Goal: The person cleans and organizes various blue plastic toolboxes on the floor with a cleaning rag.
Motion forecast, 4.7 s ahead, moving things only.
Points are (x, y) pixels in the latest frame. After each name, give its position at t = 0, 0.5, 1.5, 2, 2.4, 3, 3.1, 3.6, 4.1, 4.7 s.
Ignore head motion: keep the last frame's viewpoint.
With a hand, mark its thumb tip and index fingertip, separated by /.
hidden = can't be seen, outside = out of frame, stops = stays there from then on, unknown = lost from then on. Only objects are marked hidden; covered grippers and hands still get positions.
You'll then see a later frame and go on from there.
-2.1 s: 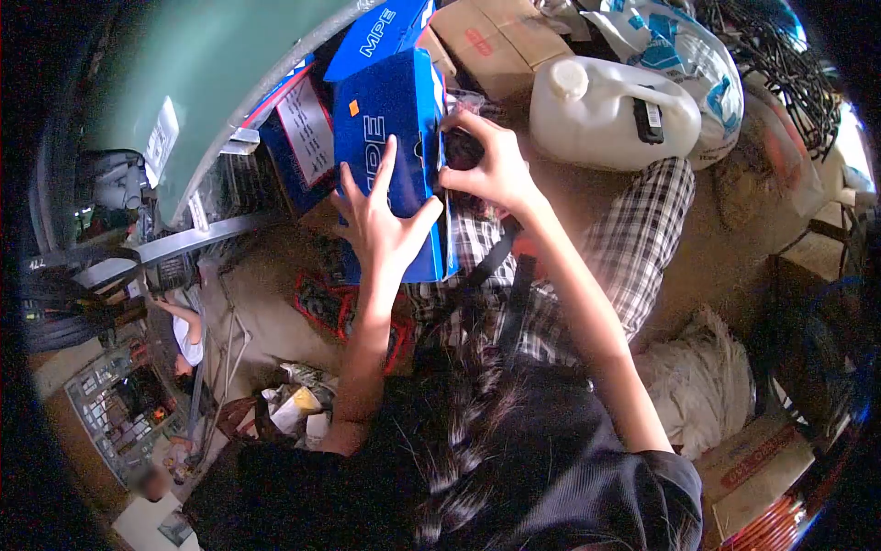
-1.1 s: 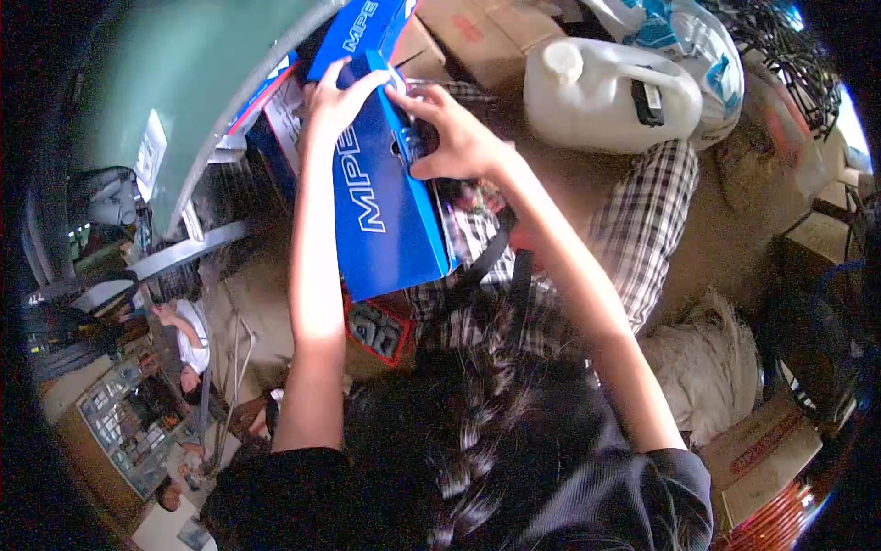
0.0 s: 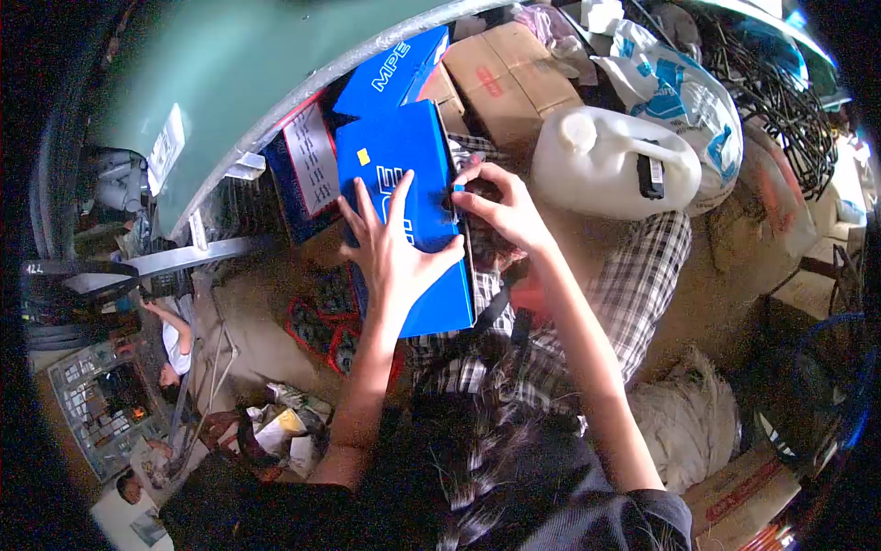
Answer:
blue MPE cardboard box: (405, 214) (403, 218) (398, 221) (393, 221) (395, 219) (397, 215) (398, 215) (416, 221) (447, 208) (425, 212)
dark red patterned cleaning rag: (493, 240) (481, 240) (468, 259) (457, 257) (454, 246) (449, 226) (449, 223) (429, 113) (481, 93) (481, 206)
left hand: (452, 241)/(408, 174) (444, 249)/(402, 179) (434, 235)/(370, 183) (436, 245)/(388, 177) (442, 248)/(397, 177) (437, 245)/(408, 173) (440, 247)/(410, 174) (452, 255)/(391, 199) (451, 280)/(407, 191) (435, 288)/(378, 206)
right hand: (457, 200)/(461, 189) (446, 201)/(460, 187) (448, 226)/(454, 214) (435, 212)/(437, 209) (421, 220)/(433, 208) (429, 205)/(433, 159) (445, 203)/(444, 161) (422, 124)/(425, 98) (469, 102)/(473, 75) (451, 249)/(479, 195)

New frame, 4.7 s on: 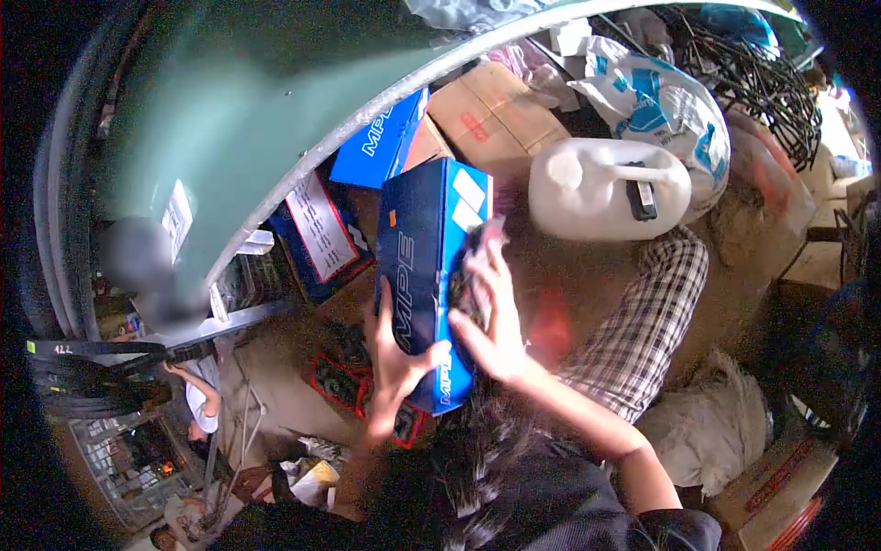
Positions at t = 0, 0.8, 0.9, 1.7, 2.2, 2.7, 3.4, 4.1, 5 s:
blue MPE cardboard box: (429, 275) (441, 118) (423, 114) (383, 136) (354, 153) stops
blue MPE box with white, red-edged underside: (319, 234) (319, 234) (319, 234) (319, 234) (320, 235) (320, 229) (329, 296) (456, 273) (456, 266)
dark red patterned cleaning rag: (478, 273) (680, 323) (683, 332) (687, 328) (677, 293) (666, 298) (672, 290) (457, 269) (393, 315)
left hand: (447, 350)/(385, 280) (439, 141)/(415, 89) (429, 133)/(399, 91) (377, 137)/(345, 122) (344, 273)/(314, 283) (350, 237)/(310, 236) (317, 329)/(326, 324) (446, 356)/(393, 288) (436, 368)/(353, 324)
right hand: (456, 315)/(474, 263) (719, 330)/(707, 313) (720, 345)/(708, 328) (732, 334)/(727, 308) (710, 313)/(700, 291) (697, 308)/(687, 295) (704, 305)/(694, 286) (464, 333)/(474, 262) (430, 337)/(409, 313)

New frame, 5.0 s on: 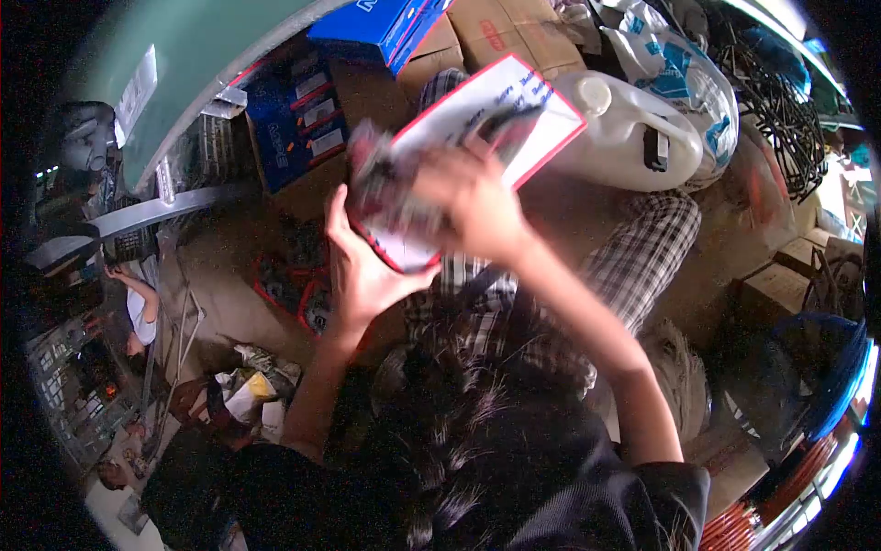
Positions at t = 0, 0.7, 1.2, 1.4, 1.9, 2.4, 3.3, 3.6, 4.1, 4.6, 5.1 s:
blue MPE box with white, red-edged underside: (471, 149) (460, 160) (440, 170) (447, 154) (403, 147) (476, 203) (441, 198) (459, 195) (524, 174) (503, 151) (568, 195)
dark red patterned cleaning rag: (392, 186) (557, 72) (570, 134) (532, 73) (498, 201) (581, 123) (495, 143) (548, 130) (591, 205) (536, 254) (466, 218)
left hand: (431, 260)/(342, 187) (400, 264)/(355, 160) (399, 243)/(430, 146) (403, 239)/(419, 139) (340, 254)/(381, 172) (397, 291)/(399, 238) (394, 213)/(419, 218) (402, 221)/(436, 192) (466, 281)/(445, 229) (424, 199)/(398, 169) (443, 294)/(404, 207)
right hand: (432, 220)/(415, 185) (564, 90)/(562, 75) (571, 141)/(566, 119) (549, 97)/(523, 93) (456, 277)/(449, 224) (567, 143)/(559, 120) (492, 200)/(484, 168) (530, 148)/(526, 133) (545, 228)/(536, 205) (498, 269)/(521, 233) (494, 251)/(498, 215)

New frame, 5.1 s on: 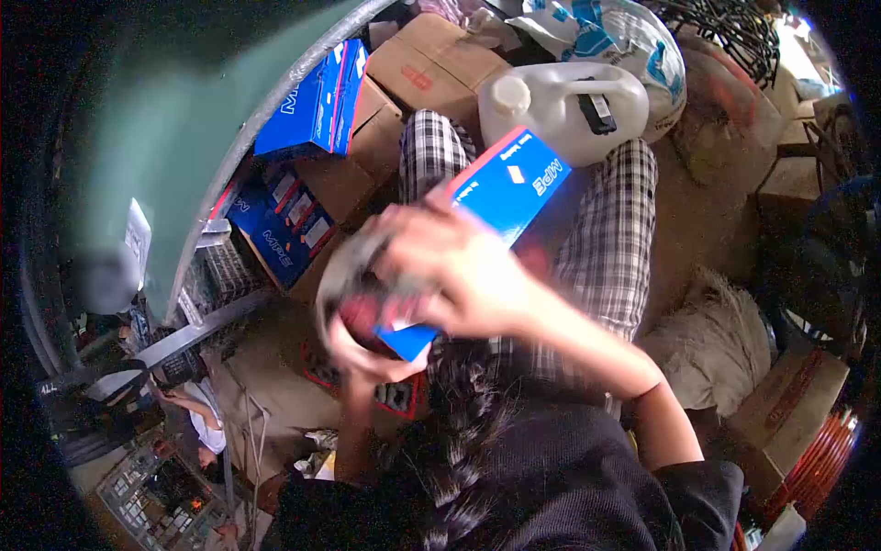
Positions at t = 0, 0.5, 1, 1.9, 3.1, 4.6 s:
blue MPE box with white, red-edged underside: (485, 214) (408, 219) (397, 192) (431, 59) (435, 81) (435, 81)
dark red patterned cleaning rag: (374, 282) (544, 151) (634, 190) (658, 237) (662, 228) (643, 214)
left hand: (415, 339)/(349, 284) (338, 311)/(323, 272) (327, 262)/(337, 256) (376, 95)/(401, 92) (450, 265)/(442, 217) (270, 259)/(280, 250)
right hand: (412, 297)/(397, 270) (533, 169)/(530, 151) (639, 212)/(648, 192) (682, 247)/(666, 234) (682, 233)/(671, 215) (654, 204)/(652, 182)

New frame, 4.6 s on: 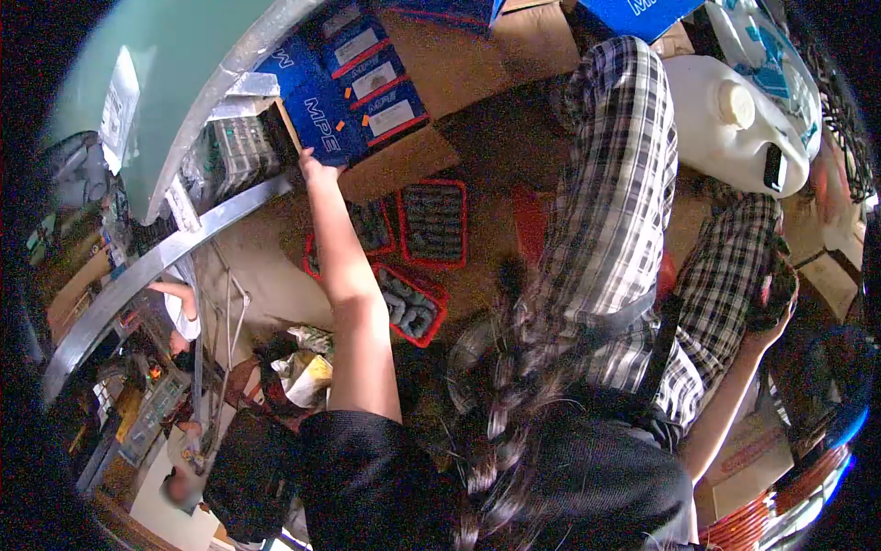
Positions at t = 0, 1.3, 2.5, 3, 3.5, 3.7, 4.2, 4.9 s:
dark red patterned cleaning rag: (774, 289) (775, 288) (775, 287) (771, 300) (769, 313) (767, 326) (783, 339) (730, 150)
left hand: (308, 141)/(323, 129) (314, 162)/(320, 151) (294, 146)/(302, 157) (295, 139)/(310, 149) (287, 111)/(297, 118) (315, 130)/(346, 157) (399, 160)/(410, 157) (517, 282)/(447, 250)
right hand: (789, 292)/(790, 266) (792, 295)/(793, 269) (791, 295)/(791, 271) (788, 306)/(792, 283) (782, 324)/(784, 300) (783, 342)/(787, 315) (796, 368)/(804, 338) (707, 191)/(714, 155)

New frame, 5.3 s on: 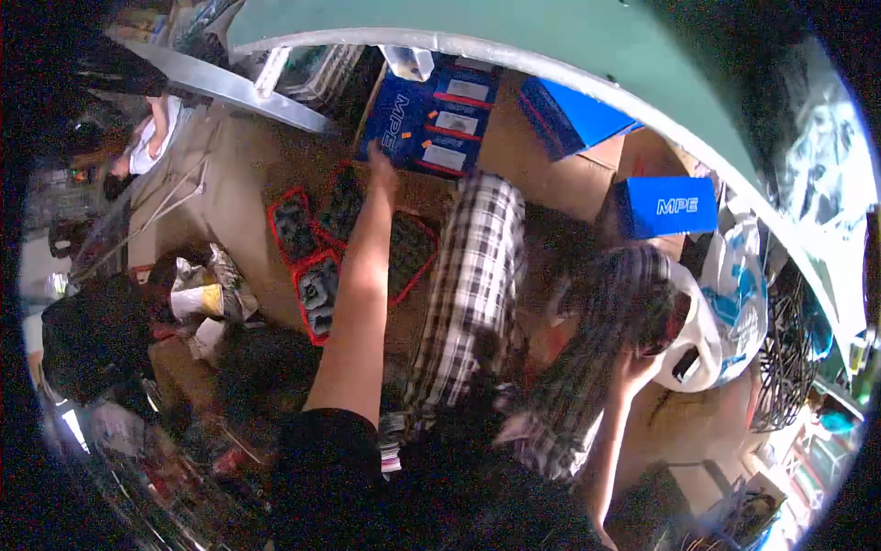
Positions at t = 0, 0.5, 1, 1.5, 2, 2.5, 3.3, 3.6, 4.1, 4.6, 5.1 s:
blue MPE cardboard box: (396, 124) (396, 124) (392, 128) (386, 114) (391, 123) (387, 120) (365, 243) (399, 289) (513, 271) (489, 278) (515, 276)
dark red patterned cleaning rag: (658, 317) (662, 315) (662, 313) (666, 313) (670, 308) (669, 310) (679, 316) (640, 336) (433, 348) (496, 293) (628, 251)
left hand: (374, 135)/(392, 128) (362, 110)/(374, 102) (368, 123)/(377, 131) (360, 122)/(376, 117) (389, 137)/(402, 130) (381, 130)/(381, 131) (328, 306)/(338, 285) (369, 366)/(379, 330) (404, 402)/(437, 385) (421, 348)/(438, 316) (477, 350)/(444, 299)
right hand: (626, 342)/(659, 328) (638, 338)/(668, 337) (644, 340)/(666, 335) (650, 331)/(668, 330) (649, 332)/(670, 328) (648, 334)/(671, 332) (669, 330)/(689, 320) (618, 375)/(636, 350) (432, 427)/(427, 408) (506, 349)/(528, 309) (615, 262)/(632, 248)

